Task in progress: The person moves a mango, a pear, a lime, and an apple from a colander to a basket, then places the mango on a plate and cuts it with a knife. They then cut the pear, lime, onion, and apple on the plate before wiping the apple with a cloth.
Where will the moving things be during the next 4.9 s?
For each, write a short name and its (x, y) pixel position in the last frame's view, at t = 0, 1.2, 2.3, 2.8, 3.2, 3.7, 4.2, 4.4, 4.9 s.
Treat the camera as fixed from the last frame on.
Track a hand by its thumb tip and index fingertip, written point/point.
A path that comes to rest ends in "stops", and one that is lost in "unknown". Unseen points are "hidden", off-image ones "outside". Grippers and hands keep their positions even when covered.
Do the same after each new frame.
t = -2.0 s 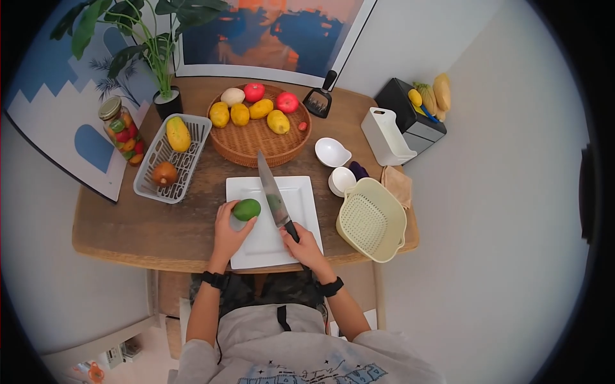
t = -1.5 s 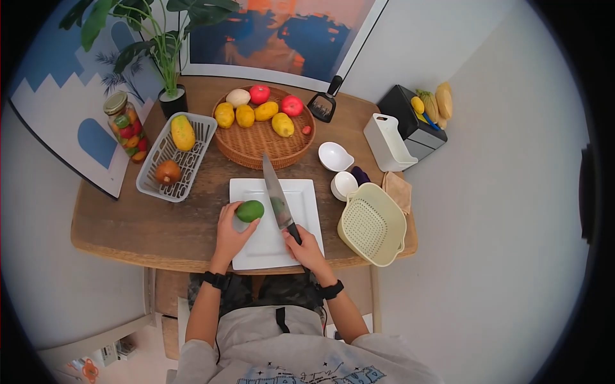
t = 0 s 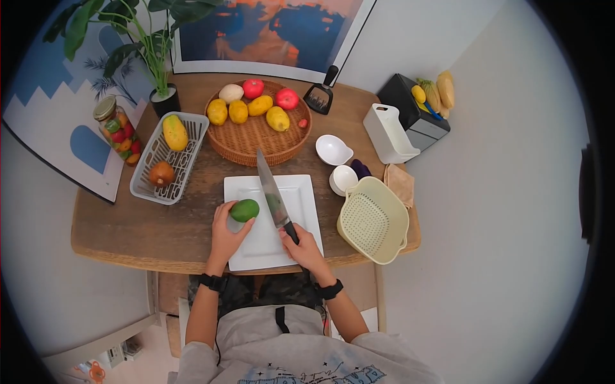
left hand: (250, 220)/(238, 203) (250, 220)/(237, 202) (252, 221)/(240, 202) (251, 221)/(238, 200) (255, 226)/(243, 206) (266, 219)/(255, 195) (266, 225)/(254, 200) (268, 227)/(256, 203) (269, 227)/(259, 205)

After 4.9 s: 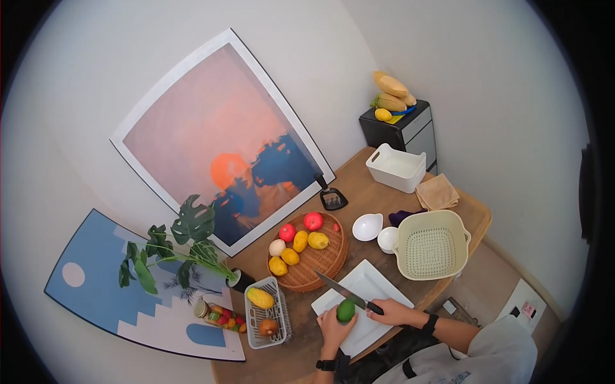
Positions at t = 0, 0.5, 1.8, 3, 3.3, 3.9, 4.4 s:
green lime: (345, 311) (346, 311) hidden (277, 332) stops
plump yellow mango: (290, 256) (290, 256) (290, 256) (337, 311) (339, 310) stops
left hand: (357, 315)/(341, 306) (357, 314)/(341, 306) (300, 266)/(298, 265) (348, 317)/(329, 305) stops

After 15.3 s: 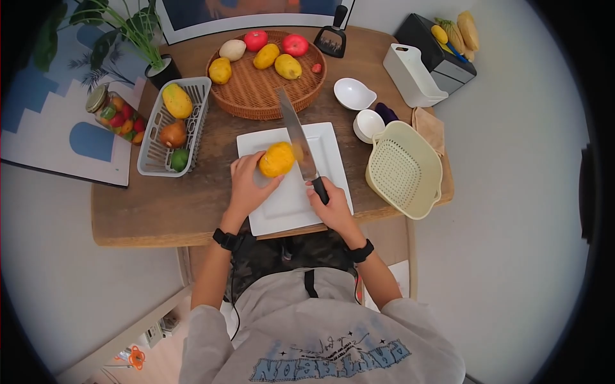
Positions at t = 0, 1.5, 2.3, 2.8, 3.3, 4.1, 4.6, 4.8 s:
kitchen knife with black handle: (302, 148) (310, 148) (314, 152) (311, 151) (308, 156) (315, 149) (323, 166) (311, 180)
plump yellow mango: (277, 159) (279, 160) (187, 116) stops
yellow mango: (220, 70) (220, 70) (220, 70) (220, 70) (222, 71) (277, 161) (272, 178) (277, 178)
left hand: (278, 177)/(265, 153) (277, 177)/(265, 154) (181, 147)/(172, 130) (208, 103)/(206, 94) (227, 77)/(222, 58) (277, 171)/(283, 140) (278, 186)/(261, 157) (281, 190)/(267, 164)
right hand: (308, 191)/(308, 186) (314, 187)/(315, 185) (318, 190)/(321, 190) (316, 192)/(320, 191) (316, 193)/(318, 190) (316, 187)/(319, 187) (324, 216)/(322, 212) (320, 228)/(320, 223)

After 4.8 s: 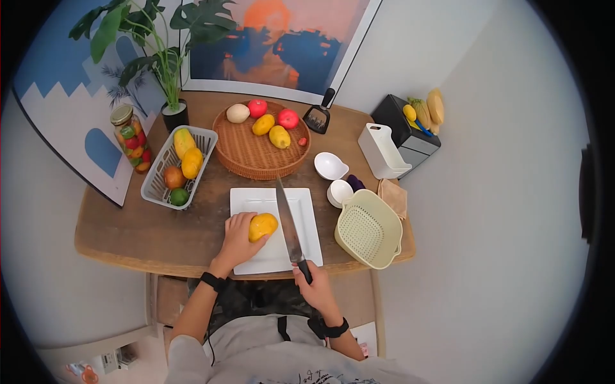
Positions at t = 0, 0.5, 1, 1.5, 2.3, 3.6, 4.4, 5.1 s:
kitchen knife with black handle: (291, 230) (290, 238) (283, 239) (280, 241) (287, 244) (292, 251) (289, 255) (306, 254)
yellow mango: (262, 227) (263, 229) (260, 228) (259, 230) (260, 230) (207, 157) (207, 157) hidden
left hand: (265, 238)/(255, 214) (264, 242)/(257, 219) (263, 243)/(254, 219) (264, 244)/(253, 220) (263, 245)/(253, 220) (252, 180)/(255, 156) (379, 290)/(379, 268) (256, 130)/(253, 117)
right hand: (296, 269)/(295, 267) (299, 272)/(300, 272) (290, 275)/(292, 273) (287, 280)/(289, 274) (293, 280)/(294, 276) (296, 288)/(298, 286) (295, 291)/(297, 288) (315, 292)/(314, 291)

